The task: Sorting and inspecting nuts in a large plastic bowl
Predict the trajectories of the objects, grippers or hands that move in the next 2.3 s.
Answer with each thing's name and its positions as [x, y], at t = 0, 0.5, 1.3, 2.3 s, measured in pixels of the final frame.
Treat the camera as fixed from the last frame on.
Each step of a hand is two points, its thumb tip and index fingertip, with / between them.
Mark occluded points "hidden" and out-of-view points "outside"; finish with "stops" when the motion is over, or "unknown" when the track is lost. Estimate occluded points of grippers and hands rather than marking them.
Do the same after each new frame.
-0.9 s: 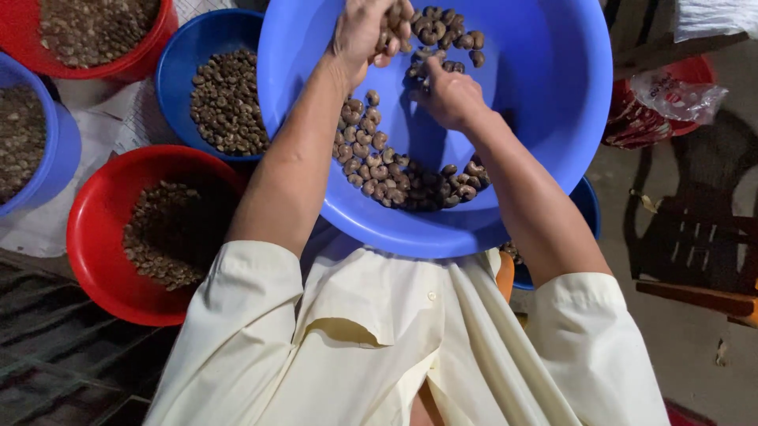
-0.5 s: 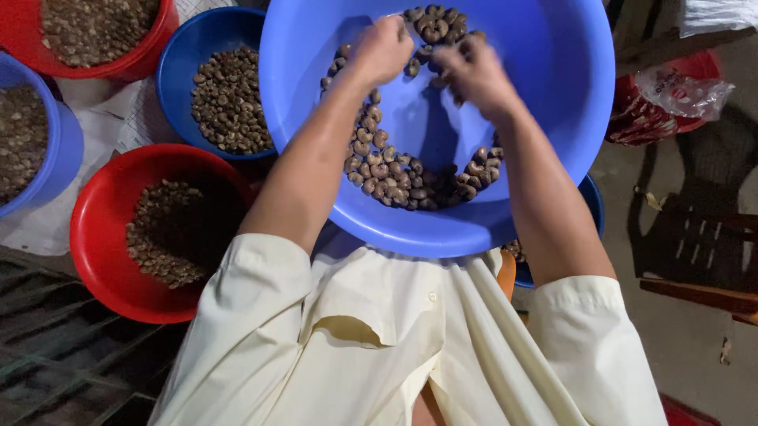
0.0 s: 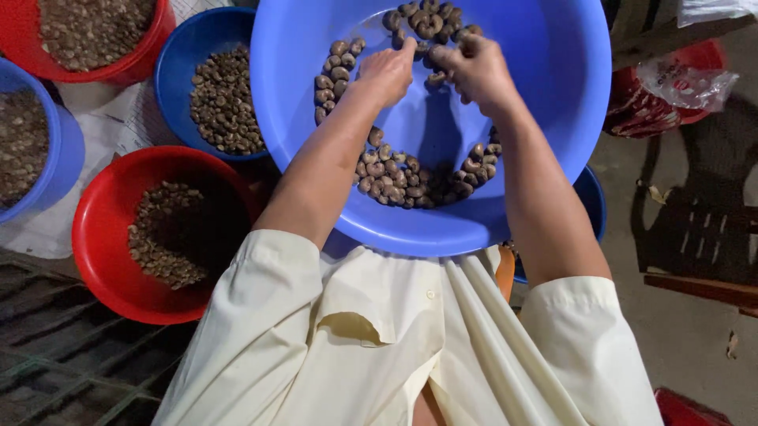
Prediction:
handful of brown cashew nuts: [393, 36] [399, 39] hidden [474, 37]
handful of brown cashew nuts: [450, 64] [461, 67] [464, 54] hidden
left hand: [401, 78]/[403, 55] [407, 18]/[409, 25] [421, 71]/[415, 50] [473, 37]/[492, 11]
right hand: [441, 55]/[449, 52] [456, 34]/[455, 41] [460, 52]/[473, 43] [511, 4]/[454, 24]

